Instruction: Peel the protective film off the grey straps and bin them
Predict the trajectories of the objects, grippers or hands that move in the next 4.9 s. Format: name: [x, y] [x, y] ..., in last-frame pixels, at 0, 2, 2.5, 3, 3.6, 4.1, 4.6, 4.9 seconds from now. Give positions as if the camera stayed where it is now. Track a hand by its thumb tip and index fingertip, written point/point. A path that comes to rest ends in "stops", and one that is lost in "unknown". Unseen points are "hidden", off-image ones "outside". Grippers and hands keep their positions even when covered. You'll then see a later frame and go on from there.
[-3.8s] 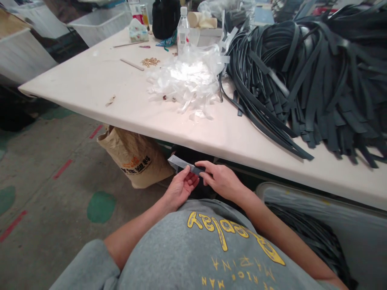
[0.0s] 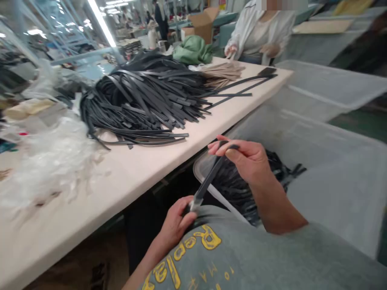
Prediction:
bunch of dark grey straps: hidden [137, 130] [174, 157] [174, 181] [158, 193] [185, 163] [192, 165] [185, 167]
clear plastic film strip: hidden hidden hidden [128, 147] [128, 147] [128, 147] [123, 147] [115, 172]
grey strap: hidden hidden hidden hidden [139, 194] [173, 171] [181, 171] [173, 171]
left hand: [194, 211]/[198, 204] [153, 183]/[160, 173] [122, 126]/[122, 125] [174, 179]/[185, 183] [135, 187]/[148, 185] [136, 161]/[141, 163] [131, 150]/[133, 155] [127, 194]/[129, 203]
right hand: [228, 149]/[219, 153] [151, 135]/[154, 140] [204, 175]/[206, 181] [206, 214]/[194, 211] [159, 200]/[159, 209] [175, 178]/[183, 189] [184, 177]/[186, 185] [176, 176]/[180, 185]

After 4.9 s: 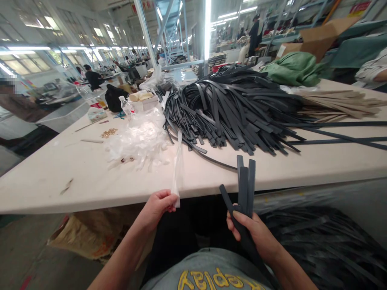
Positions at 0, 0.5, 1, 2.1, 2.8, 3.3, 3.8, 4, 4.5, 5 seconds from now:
bunch of dark grey straps: [244, 205] [191, 201] [181, 191] [175, 206] [180, 207] [202, 191] [183, 208] [173, 213] [163, 224] [165, 223]
clear plastic film strip: [178, 171] [170, 192] [175, 222] [181, 195] [183, 196] [104, 216] outside [136, 241] [146, 231] [146, 230]
grey strap: [227, 200] [179, 210] [167, 206] [175, 212] [177, 211] [188, 202] [172, 229] [166, 236] [165, 239] [167, 234]
left hand: [178, 196]/[175, 204] [176, 235]/[168, 241] [175, 217]/[175, 215] [189, 226]/[192, 228] [194, 236]/[196, 238] [61, 273]/outside [86, 267]/[89, 268] [138, 234]/[139, 235] [152, 221]/[152, 227] [155, 227]/[156, 229]
right hand: [231, 209]/[228, 220] [181, 216]/[178, 218] [176, 215]/[180, 217] [188, 215]/[191, 222] [190, 216]/[193, 222] [194, 212]/[194, 213] [178, 237]/[189, 243] [173, 246]/[183, 250] [173, 250]/[181, 254] [176, 241]/[183, 246]

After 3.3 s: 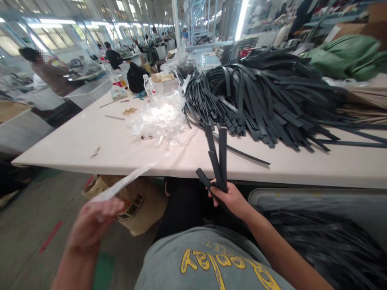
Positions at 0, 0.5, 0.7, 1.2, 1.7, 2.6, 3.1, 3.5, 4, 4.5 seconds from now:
bunch of dark grey straps: [220, 171] [200, 183] [190, 185] [180, 193] [181, 193] [178, 211] [184, 190] [184, 189] [182, 197] [178, 196]
clear plastic film strip: [136, 174] [55, 263] [157, 201] [166, 195] [166, 194] [170, 196] [168, 196] [173, 198] [165, 195] [168, 200]
grey strap: [204, 179] [188, 198] [183, 202] [181, 205] [182, 202] [177, 203] [183, 202] [183, 203] [180, 202] [180, 203]
left hand: [107, 206]/[104, 222] [116, 213]/[119, 214] [156, 198]/[158, 198] [169, 190]/[169, 194] [172, 194]/[171, 197] [170, 195]/[173, 193] [167, 192]/[169, 195] [169, 195]/[174, 195] [172, 193]/[174, 190] [178, 200]/[178, 203]
right hand: [210, 187]/[209, 190] [194, 204]/[202, 212] [189, 210]/[196, 216] [188, 214]/[194, 218] [190, 208]/[195, 214] [192, 212]/[194, 216] [188, 211]/[194, 214] [189, 210]/[195, 214] [189, 209]/[195, 216] [185, 208]/[191, 213]

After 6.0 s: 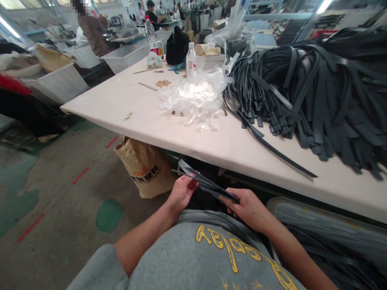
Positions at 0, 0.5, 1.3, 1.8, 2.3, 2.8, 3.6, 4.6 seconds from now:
bunch of dark grey straps: [215, 189] [210, 191] [246, 173] [255, 245] outside [310, 190] outside [309, 190]
clear plastic film strip: [186, 168] [191, 172] [200, 178] [209, 196] [209, 235] [266, 224] [322, 265] hidden
grey strap: [200, 179] [200, 179] [209, 185] [216, 203] [209, 235] [280, 215] [341, 269] hidden
left hand: [197, 175]/[197, 175] [201, 178]/[202, 178] [205, 180]/[206, 181] [180, 168]/[189, 167] [182, 154]/[186, 148] [274, 212]/[271, 215] [277, 236]/[270, 231] [264, 213]/[258, 202]
right hand: [216, 194]/[223, 205] [220, 197]/[226, 208] [227, 188]/[222, 184] [253, 222]/[250, 225] [310, 217]/[304, 217] [321, 204]/[305, 201] outside [306, 192]/[269, 191]

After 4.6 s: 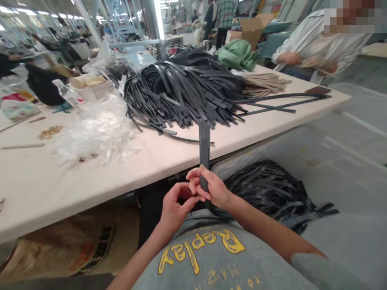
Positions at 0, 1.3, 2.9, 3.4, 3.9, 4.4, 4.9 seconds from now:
bunch of dark grey straps: [204, 161] [176, 180] [141, 161] [144, 168] [186, 178] [175, 178] [180, 174]
clear plastic film strip: hidden hidden [151, 180] [146, 177] [136, 167] [135, 163] [138, 156]
left hand: [197, 196]/[192, 190] [134, 160]/[131, 163] [125, 259]/[125, 258] [153, 180]/[157, 183] [150, 169]/[152, 173] [157, 174]/[157, 177] [165, 176]/[170, 179]
right hand: [203, 164]/[189, 178] [175, 188]/[177, 197] [149, 173]/[148, 177] [152, 175]/[152, 179] [185, 194]/[192, 205] [178, 187]/[184, 196] [180, 187]/[185, 196]

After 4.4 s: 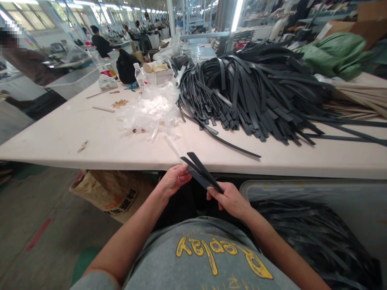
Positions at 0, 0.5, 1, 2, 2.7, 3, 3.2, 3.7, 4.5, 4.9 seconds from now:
bunch of dark grey straps: [206, 177] [212, 175] [217, 185] [251, 209] [173, 208] [189, 214] [172, 199] [176, 192] [188, 183] [177, 221]
clear plastic film strip: [174, 148] [179, 143] [188, 155] [210, 155] [144, 208] [146, 202] [145, 195] [154, 194] [164, 188] [167, 187]
left hand: [190, 166]/[188, 168] [198, 171]/[200, 176] [200, 175]/[204, 179] [238, 213]/[241, 221] [148, 212]/[146, 214] [161, 205]/[159, 209] [167, 201]/[165, 205] [161, 195]/[161, 198] [169, 191]/[169, 193] [176, 195]/[176, 195]
right hand: [206, 187]/[209, 198] [209, 187]/[209, 199] [214, 196]/[213, 208] [238, 220]/[236, 233] [179, 216]/[190, 224] [200, 215]/[205, 222] [177, 205]/[187, 214] [176, 203]/[186, 213] [184, 189]/[183, 194] [185, 206]/[175, 206]

